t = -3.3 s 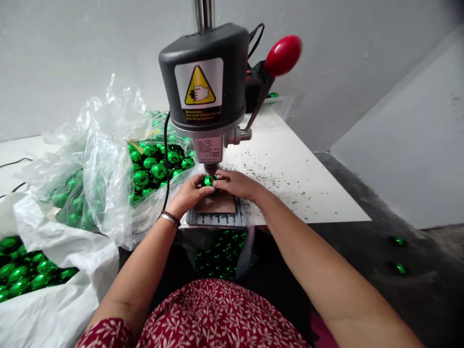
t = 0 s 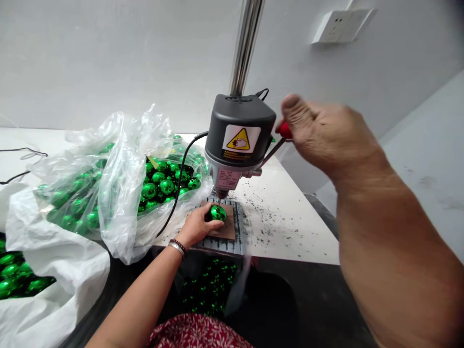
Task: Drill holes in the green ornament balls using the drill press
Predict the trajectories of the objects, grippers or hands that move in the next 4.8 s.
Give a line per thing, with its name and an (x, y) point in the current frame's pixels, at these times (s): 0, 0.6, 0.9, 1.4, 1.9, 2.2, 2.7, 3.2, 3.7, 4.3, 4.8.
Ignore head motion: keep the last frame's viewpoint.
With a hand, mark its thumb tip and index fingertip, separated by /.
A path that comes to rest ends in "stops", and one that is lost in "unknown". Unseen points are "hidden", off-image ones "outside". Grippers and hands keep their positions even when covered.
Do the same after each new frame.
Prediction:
drill press lever with red knob: (289, 130) (301, 177) (297, 189) (289, 208) (275, 220) (300, 155) (301, 147) (301, 146) (300, 146) (301, 144) (300, 132)
green ornament ball: (217, 214) (217, 214) (218, 214) (218, 214) (218, 215) (217, 215) (209, 282) hidden hidden hidden hidden
green ornament ball: hidden hidden hidden hidden hidden hidden hidden hidden (180, 211) (203, 221) (209, 212)
left hand: (221, 222)/(219, 208) (222, 223)/(219, 211) (222, 223)/(219, 210) (222, 223)/(219, 209) (222, 223)/(219, 210) (222, 225)/(220, 209) (188, 214)/(190, 203) (167, 192)/(170, 181) (170, 210)/(180, 198) (211, 230)/(204, 209) (212, 212)/(211, 207)
right hand: (285, 90)/(281, 131) (288, 161)/(292, 176) (282, 180)/(283, 191) (276, 198)/(274, 201) (265, 214)/(264, 215) (295, 133)/(290, 147) (296, 123)/(287, 137) (296, 122)/(287, 138) (291, 123)/(286, 135) (293, 121)/(292, 137) (286, 119)/(305, 136)

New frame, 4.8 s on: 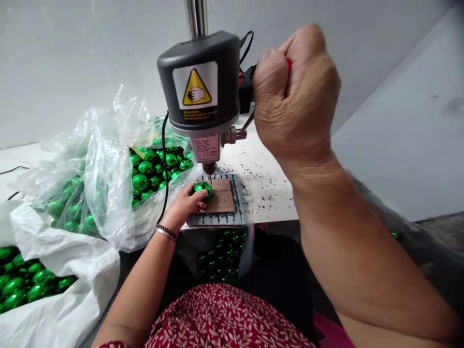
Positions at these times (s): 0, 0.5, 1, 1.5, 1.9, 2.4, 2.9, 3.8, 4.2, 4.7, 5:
drill press lever with red knob: (281, 72) (281, 73) (284, 99) (280, 146) (274, 164) (283, 112) (289, 107) (286, 113) stops
green ornament ball: (203, 191) (212, 191) (213, 191) (213, 192) (213, 192) (212, 193) (215, 266) hidden hidden hidden hidden
green ornament ball: hidden hidden hidden hidden hidden hidden hidden (156, 182) (180, 207) (184, 206) (189, 205)
left hand: (207, 191)/(206, 187) (217, 197)/(210, 181) (218, 198)/(210, 180) (219, 199)/(212, 182) (219, 198)/(214, 184) (218, 201)/(214, 185) (191, 210)/(191, 197) (159, 187)/(153, 175) (176, 195)/(172, 181) (188, 208)/(179, 196) (179, 200)/(185, 192)
right hand: (255, 54)/(280, 68) (254, 52)/(279, 68) (268, 82)/(281, 97) (265, 136)/(263, 142) (258, 154)/(264, 155) (263, 107)/(265, 120) (267, 93)/(268, 105) (263, 100)/(264, 111) (268, 94)/(266, 108) (264, 98)/(265, 111) (262, 95)/(265, 109)

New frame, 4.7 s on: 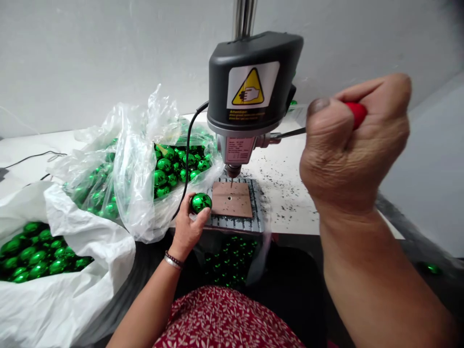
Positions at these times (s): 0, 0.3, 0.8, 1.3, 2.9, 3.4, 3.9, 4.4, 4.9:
drill press lever with red knob: (349, 116) (348, 115) (346, 115) (347, 114) (348, 124) (336, 139) (326, 153) (316, 178) (316, 183)
green ornament ball: (201, 204) (207, 204) (215, 205) (221, 191) (232, 194) stops
left hand: (205, 206)/(196, 194) (199, 198)/(203, 191) (212, 196)/(216, 198) (224, 190)/(220, 185) (238, 203)/(233, 186) stops
right hand: (321, 99)/(316, 113) (322, 96)/(316, 111) (319, 99)/(315, 115) (318, 94)/(331, 111) (318, 113)/(318, 123) unknown

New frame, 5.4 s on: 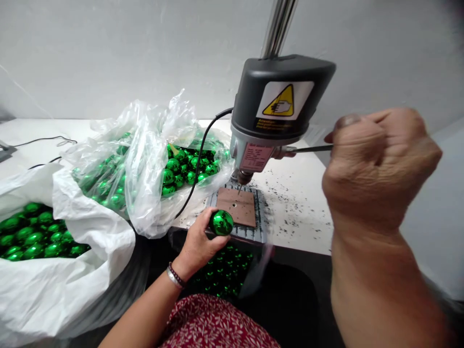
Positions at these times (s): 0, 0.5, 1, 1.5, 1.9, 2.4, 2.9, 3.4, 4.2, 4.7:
drill press lever with red knob: (360, 145) (360, 146) (360, 144) (367, 141) (368, 139) (367, 139) (372, 138) (362, 164) (324, 201) (375, 122)
green ornament ball: (222, 223) (224, 268) hidden hidden hidden hidden hidden hidden hidden hidden
green ornament ball: hidden hidden (168, 173) (209, 205) (219, 195) (227, 196) (236, 199) (237, 199) (237, 200) (231, 212)
left hand: (225, 235)/(220, 212) (217, 242)/(215, 216) (174, 180)/(169, 166) (207, 201)/(213, 201) (226, 195)/(217, 187) (235, 200)/(222, 187) (240, 209)/(236, 188) (241, 210)/(239, 193) (241, 211)/(239, 191) (235, 228)/(236, 203)
right hand: (354, 118)/(338, 143) (343, 119)/(334, 143) (343, 119)/(336, 141) (347, 115)/(334, 140) (343, 117)/(337, 138) (346, 114)/(352, 140) (355, 115)/(356, 142) (340, 141)/(340, 159) (310, 187)/(306, 192) (362, 93)/(350, 125)

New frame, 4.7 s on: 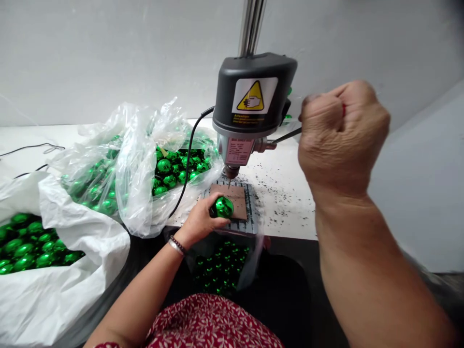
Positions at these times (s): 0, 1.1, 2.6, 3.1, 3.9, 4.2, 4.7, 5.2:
drill press lever with red knob: (334, 114) (335, 115) (332, 123) (320, 159) (317, 159) (332, 106) (332, 108) (332, 111)
green ornament ball: hidden (168, 171) (227, 194) (228, 195) (228, 195) (222, 207) hidden hidden
left hand: (227, 222)/(227, 199) (175, 173)/(174, 169) (234, 204)/(230, 188) (234, 204)/(228, 188) (234, 205)/(230, 189) (227, 220)/(225, 196) (165, 177)/(168, 170) (171, 181)/(166, 167)
right hand: (320, 89)/(315, 118) (316, 96)/(312, 121) (312, 102)/(318, 123) (300, 146)/(303, 160) (300, 145)/(297, 156) (308, 91)/(313, 111) (315, 93)/(315, 115) (307, 99)/(313, 116)

